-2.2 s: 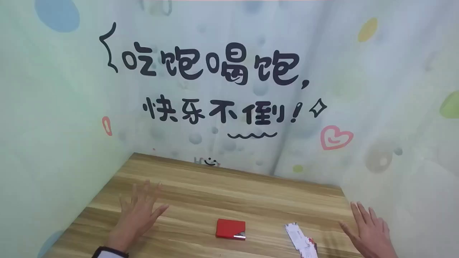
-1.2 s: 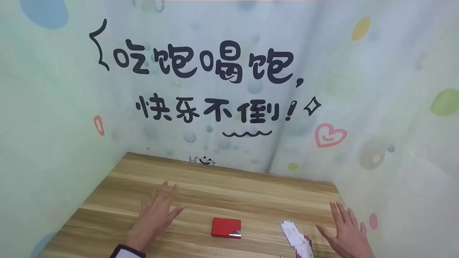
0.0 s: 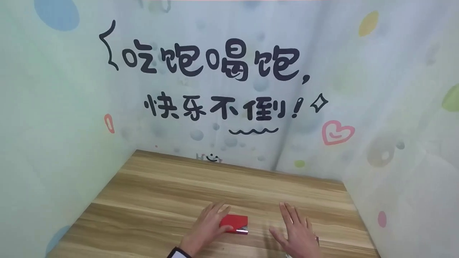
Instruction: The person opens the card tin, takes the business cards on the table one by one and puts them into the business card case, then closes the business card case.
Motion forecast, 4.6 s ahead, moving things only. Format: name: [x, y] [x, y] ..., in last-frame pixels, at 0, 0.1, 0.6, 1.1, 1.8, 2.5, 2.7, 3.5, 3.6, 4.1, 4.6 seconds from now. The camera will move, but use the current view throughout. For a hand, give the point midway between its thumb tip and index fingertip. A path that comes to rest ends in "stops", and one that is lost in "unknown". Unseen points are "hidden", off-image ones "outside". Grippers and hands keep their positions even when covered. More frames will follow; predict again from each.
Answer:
left hand: [230, 214] [231, 216] [234, 224] [234, 228] [232, 224] [229, 222] [231, 216] [227, 199] [227, 199] [227, 209] [227, 209]
right hand: [274, 210] [270, 212] [258, 219] [248, 224] [238, 235] stops

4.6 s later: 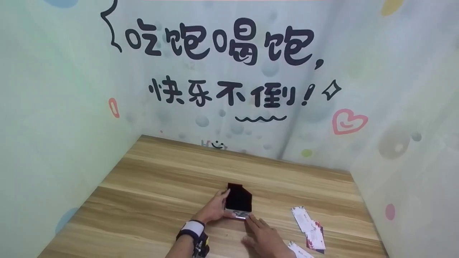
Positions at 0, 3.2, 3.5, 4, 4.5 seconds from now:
white business card with patterned corners: [301, 252] hidden [271, 227] [257, 210] [244, 203]

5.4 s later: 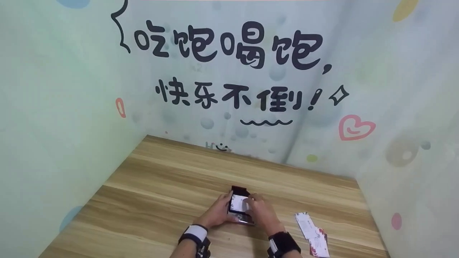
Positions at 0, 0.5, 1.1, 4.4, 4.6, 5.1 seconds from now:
business card with red and blue stripe: hidden hidden hidden outside outside [279, 245]
right hand: [244, 201] [242, 202] [237, 211] outside [289, 257] [278, 238]

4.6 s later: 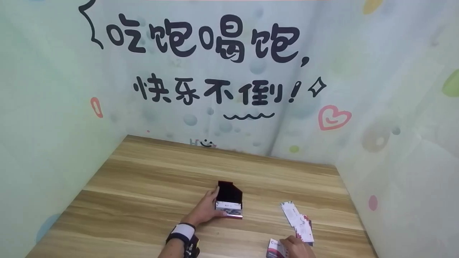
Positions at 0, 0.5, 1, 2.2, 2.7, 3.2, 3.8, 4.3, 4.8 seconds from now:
business card with red and blue stripe: [278, 250] [266, 234] [252, 214] [232, 196] [226, 197] [224, 199] [223, 202] [223, 205] [223, 206]
right hand: [276, 245] [265, 228] [252, 208] [229, 193] [225, 193] [223, 195] [224, 200] [226, 205] [224, 204]

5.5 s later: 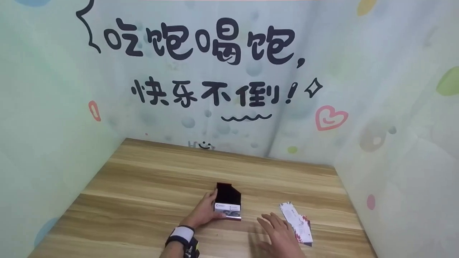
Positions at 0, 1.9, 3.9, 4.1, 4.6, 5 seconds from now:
plain white business card with small text: hidden hidden hidden [284, 248] [269, 232] [260, 217]

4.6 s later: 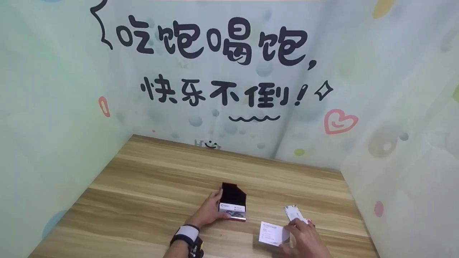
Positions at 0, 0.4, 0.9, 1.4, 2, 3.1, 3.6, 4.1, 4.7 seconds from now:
plain white business card with small text: [274, 235] [266, 219] [254, 206] [243, 199] [235, 200] [229, 203] [227, 206] [227, 207] [232, 207]
right hand: [282, 233] [274, 218] [262, 203] [252, 196] [243, 196] [233, 195] [228, 204] [227, 207] [249, 203]

